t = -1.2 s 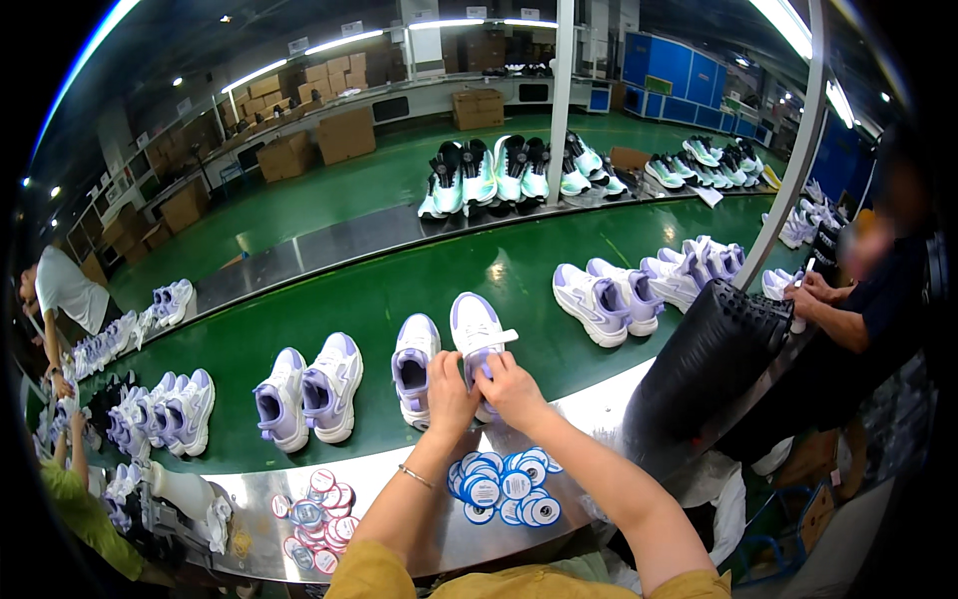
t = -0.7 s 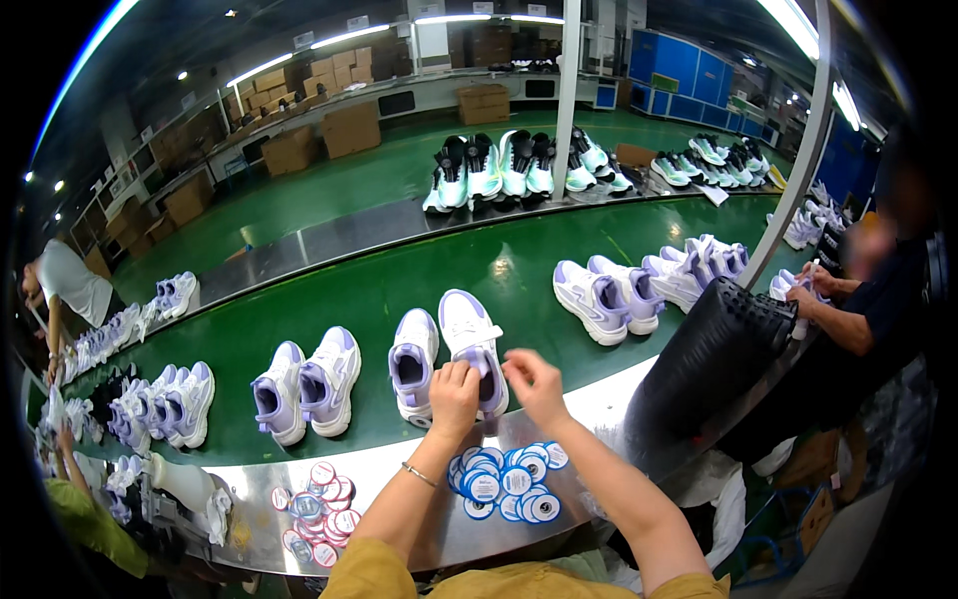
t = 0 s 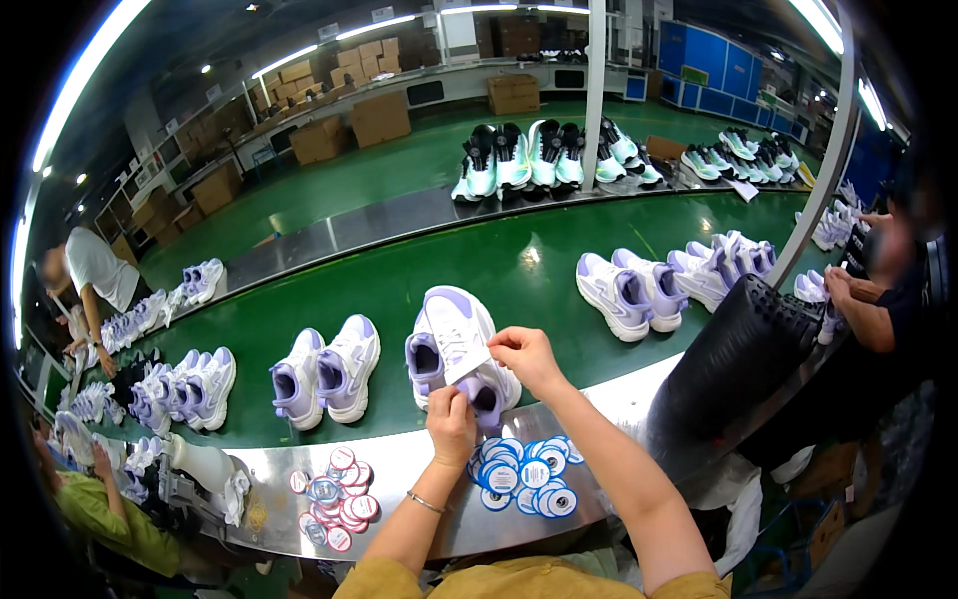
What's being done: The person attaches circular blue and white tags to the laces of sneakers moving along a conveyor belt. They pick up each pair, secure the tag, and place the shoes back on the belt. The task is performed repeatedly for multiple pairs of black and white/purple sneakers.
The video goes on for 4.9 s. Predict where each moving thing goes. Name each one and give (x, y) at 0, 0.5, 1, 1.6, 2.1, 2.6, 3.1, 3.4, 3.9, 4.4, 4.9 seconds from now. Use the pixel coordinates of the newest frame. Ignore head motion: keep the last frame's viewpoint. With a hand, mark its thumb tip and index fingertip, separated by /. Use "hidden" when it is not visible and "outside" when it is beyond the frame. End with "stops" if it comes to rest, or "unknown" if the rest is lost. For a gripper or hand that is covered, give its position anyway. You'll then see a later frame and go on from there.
round blue and white tag: hidden hidden hidden hidden hidden hidden hidden hidden (548, 456) (567, 436) (574, 439)
thin clear plastic loop fastener: hidden hidden hidden hidden hidden hidden hidden hidden (602, 443) (579, 433) (582, 428)
left hand: (464, 404)/(465, 396) (454, 410)/(453, 402) (447, 344)/(449, 337) (599, 445)/(605, 434) (637, 466)/(642, 453) (636, 471)/(643, 452) (572, 468)/(580, 456) (548, 467)/(546, 450) (558, 450)/(551, 443) (565, 428)/(565, 430) (575, 425)/(577, 428)
right hand: (492, 349)/(488, 347) (486, 379)/(484, 377) (592, 361)/(586, 356) (613, 409)/(621, 407) (630, 393)/(633, 391) (625, 366)/(622, 361) (663, 377)/(657, 365) (611, 434)/(611, 430) (603, 445)/(604, 446) (583, 436)/(586, 442) (590, 435)/(591, 435)

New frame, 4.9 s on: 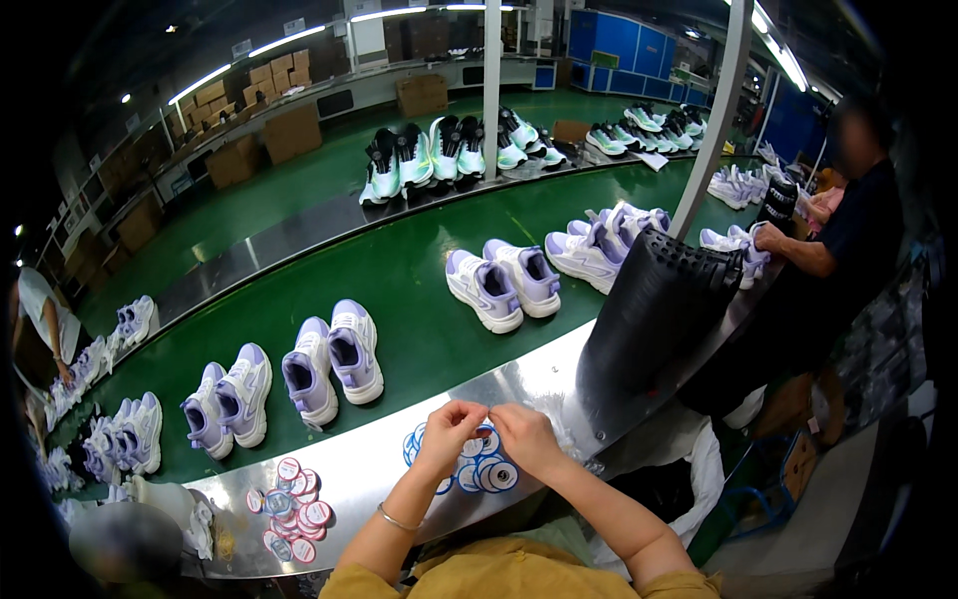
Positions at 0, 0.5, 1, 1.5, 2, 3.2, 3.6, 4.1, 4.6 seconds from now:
white and purple sneaker: (484, 291) (484, 291) (477, 283) (483, 305) (478, 305) stops
round blue and white tag: (482, 424) (511, 403) (536, 384) (478, 348) (490, 354) hidden hidden hidden hidden
thin clear plastic loop fastener: (488, 412) (498, 378) (540, 375) (513, 346) (491, 342) (498, 330) (489, 331) (484, 336) hidden
left hand: (480, 410)/(484, 412) (497, 383)/(496, 388) (518, 317)/(507, 286) (489, 348)/(473, 330) (483, 345)/(487, 344) (491, 336)/(491, 337) (481, 336)/(483, 333) (485, 340)/(484, 329) (473, 343)/(473, 343)
right hand: (497, 418)/(498, 418) (502, 388)/(497, 385) (536, 379)/(534, 378) (531, 351)/(528, 349) (502, 343)/(500, 341) (503, 329)/(500, 328) (496, 328)/(497, 329) (487, 337)/(492, 338) (559, 329)/(560, 330)

